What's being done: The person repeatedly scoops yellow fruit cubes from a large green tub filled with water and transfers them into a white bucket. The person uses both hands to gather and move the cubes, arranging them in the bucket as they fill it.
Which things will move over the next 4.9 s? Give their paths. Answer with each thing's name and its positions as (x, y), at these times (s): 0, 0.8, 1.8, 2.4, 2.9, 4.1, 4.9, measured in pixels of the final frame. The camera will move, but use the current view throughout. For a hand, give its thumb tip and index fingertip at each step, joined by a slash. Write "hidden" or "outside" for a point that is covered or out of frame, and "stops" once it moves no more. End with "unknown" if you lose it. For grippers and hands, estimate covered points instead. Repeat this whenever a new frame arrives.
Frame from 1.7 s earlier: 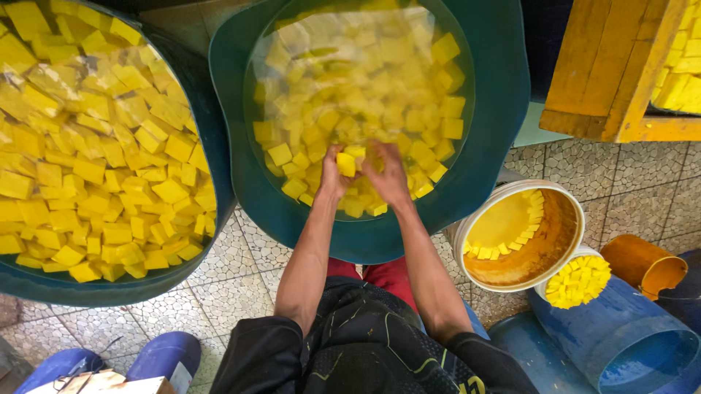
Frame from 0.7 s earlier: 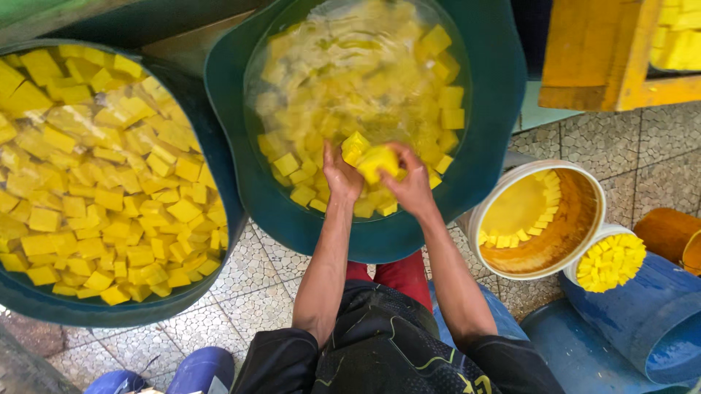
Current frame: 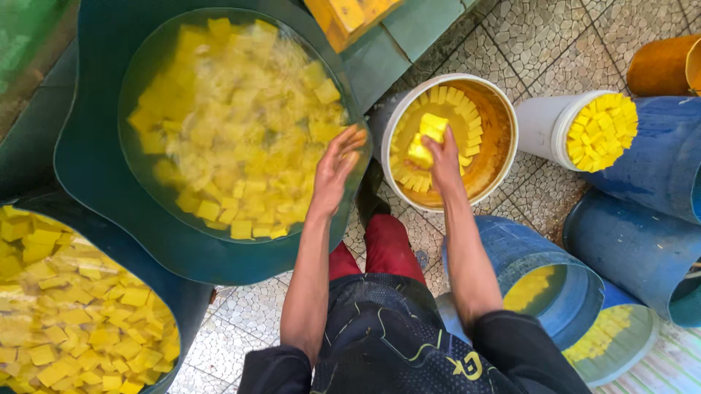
stack of yellow cubes: (427, 140) (405, 129) stops
stack of yellow cubes: hidden hidden (294, 142) (282, 154) (380, 166) (415, 144) (415, 144)
left hand: (358, 157)/(353, 128) (265, 172)/(251, 167) (280, 146)/(243, 111) (252, 157)/(258, 128) (360, 163)/(370, 127) (287, 95)/(285, 73) (277, 95)/(273, 77)
right hand: (422, 138)/(441, 120) (342, 137)/(345, 117) (270, 135)/(288, 111) (293, 170)/(291, 150) (378, 161)/(389, 134) (303, 79)/(299, 33) (298, 96)/(294, 72)

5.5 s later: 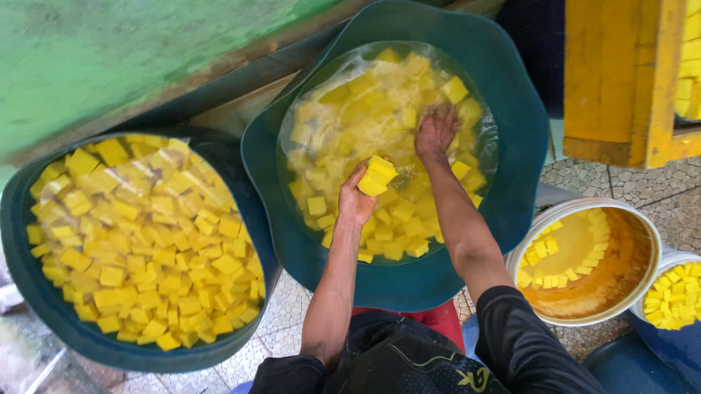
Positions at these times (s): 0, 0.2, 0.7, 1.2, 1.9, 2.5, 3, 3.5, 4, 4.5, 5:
stack of yellow cubes: (377, 175) (366, 181) (417, 203) (500, 259) (549, 228) (565, 230) stops
stack of yellow cubes: hidden hidden hidden hidden hidden hidden hidden (394, 193) (381, 190) (397, 196) (501, 261)
left hand: (363, 161)/(373, 149) (344, 165)/(359, 154) (380, 182)/(393, 173) (491, 238)/(501, 214) (406, 248)/(403, 234) (407, 199)/(398, 179) (407, 201)/(407, 189) (392, 166)/(405, 167) (368, 169)/(381, 162) (367, 173)/(394, 168) (490, 245)/(497, 221)
right hand: (422, 107)/(436, 81) (419, 129)/(430, 112) (442, 206)/(446, 184) (505, 262)/(513, 233) (532, 232)/(561, 206) (428, 194)/(456, 185) (409, 206)/(439, 187) (458, 118)/(464, 114) (449, 112)/(472, 112) (400, 214)/(409, 184) (510, 259)/(517, 242)

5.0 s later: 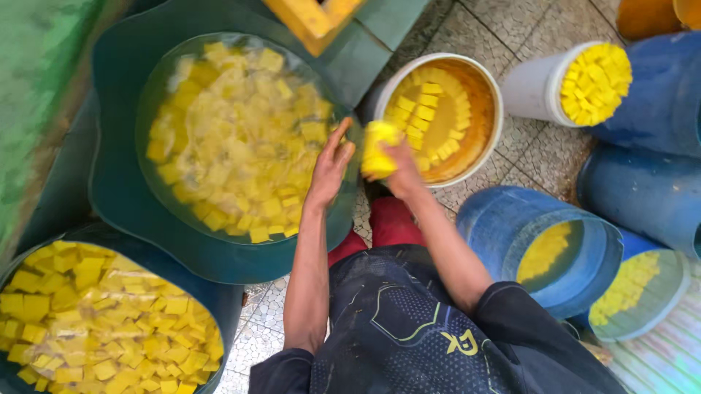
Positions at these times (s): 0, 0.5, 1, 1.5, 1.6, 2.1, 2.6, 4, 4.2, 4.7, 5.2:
stack of yellow cubes: (380, 150) (424, 133) (432, 122) (432, 122) (432, 122) (432, 122) (432, 122) hidden hidden hidden hidden
stack of yellow cubes: hidden hidden hidden hidden hidden (233, 162) (298, 150) (469, 115) (458, 102) (447, 104) (431, 94)
left hand: (348, 143)/(345, 119) (336, 171)/(334, 155) (246, 185)/(230, 181) (238, 126)/(230, 111) (242, 128)/(232, 111) (225, 160)/(231, 146) (273, 152)/(291, 126) (447, 133)/(433, 114) (445, 126)/(436, 106) (432, 143)/(432, 117) (270, 183)/(258, 179)
right hand: (385, 142)/(390, 125) (416, 143)/(433, 114) (373, 119)/(377, 104) (280, 143)/(285, 125) (277, 143)/(282, 123) (285, 148)/(289, 132) (314, 169)/(315, 139) (460, 121)/(465, 104) (448, 109)/(455, 91) (438, 103)/(444, 86) (337, 133)/(334, 129)

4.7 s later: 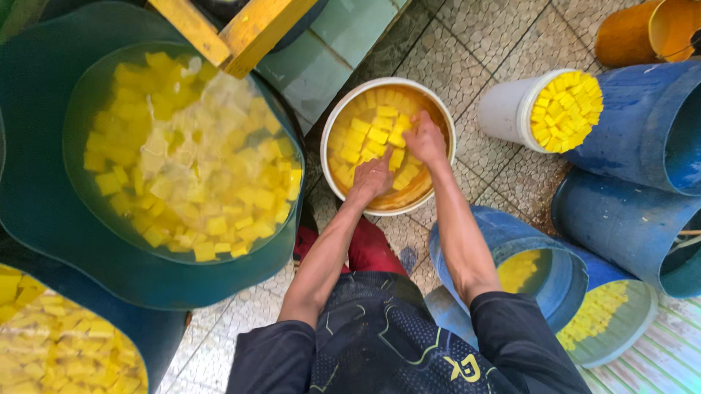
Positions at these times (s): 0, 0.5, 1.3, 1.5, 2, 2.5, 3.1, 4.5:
stack of yellow cubes: (401, 134) (379, 125) hidden hidden hidden hidden hidden hidden
yellow cube: hidden hidden (235, 158) (321, 168) (397, 159) hidden hidden hidden
yellow cube: hidden hidden hidden hidden (237, 190) (363, 177) hidden hidden
left hand: (389, 170)/(391, 143) (219, 199)/(208, 195) (215, 155)/(212, 146) (217, 165)/(209, 152) (243, 198)/(235, 189) (370, 181)/(362, 164) (329, 184)/(325, 171) (256, 171)/(233, 157)
right hand: (396, 130)/(404, 114) (285, 156)/(283, 151) (224, 150)/(228, 137) (327, 164)/(329, 143) (392, 158)/(409, 147) (401, 164)/(399, 157) (399, 140)/(410, 132) (244, 158)/(254, 131)

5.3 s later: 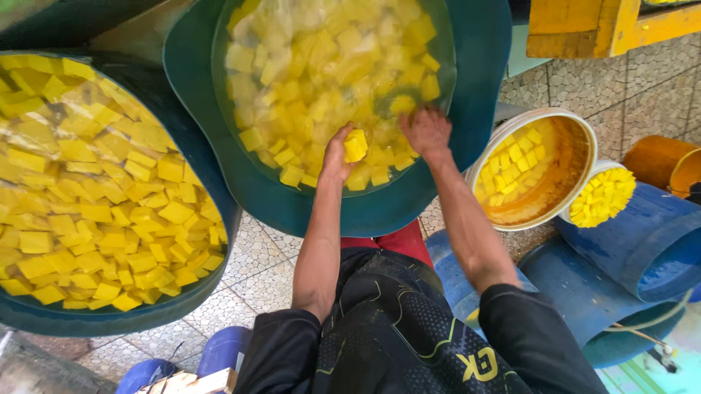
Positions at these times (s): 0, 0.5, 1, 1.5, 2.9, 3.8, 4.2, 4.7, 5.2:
stack of yellow cubes: (355, 146) (348, 134) (350, 136) (357, 142) (443, 164) hidden hidden hidden hidden
stack of yellow cubes: hidden hidden hidden hidden hidden hidden hidden (338, 148) (288, 152)
left hand: (352, 112)/(361, 115) (336, 117)/(347, 108) (329, 119)/(351, 109) (338, 122)/(359, 114) (425, 139)/(453, 129) (336, 162)/(329, 149) (381, 160)/(382, 152) (348, 143)/(338, 130) (258, 136)/(278, 123)
right hand: (386, 117)/(400, 108) (388, 148)/(401, 132) (342, 153)/(357, 109) (383, 97)/(388, 77) (441, 169)/(464, 134) (496, 142)/(509, 121) (375, 134)/(385, 116) (361, 134)/(377, 120) (268, 116)/(256, 76)

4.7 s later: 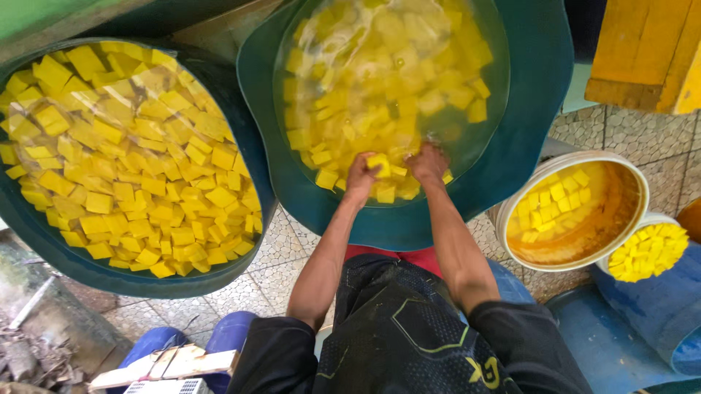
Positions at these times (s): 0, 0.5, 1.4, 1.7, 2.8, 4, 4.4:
stack of yellow cubes: (378, 165) (332, 162) (347, 152) (396, 167) (578, 162) stops
left hand: (387, 161)/(381, 147) (304, 143)/(325, 134) (305, 145)/(327, 124) (352, 147)/(390, 126) (382, 190)/(384, 178) (348, 121)/(346, 106) (332, 107)/(344, 104)
right hand: (402, 154)/(420, 143) (317, 126)/(313, 88) (351, 167)/(355, 136) (397, 191)/(443, 135) (576, 148)/(569, 136) (362, 117)/(373, 90) (352, 25)/outside

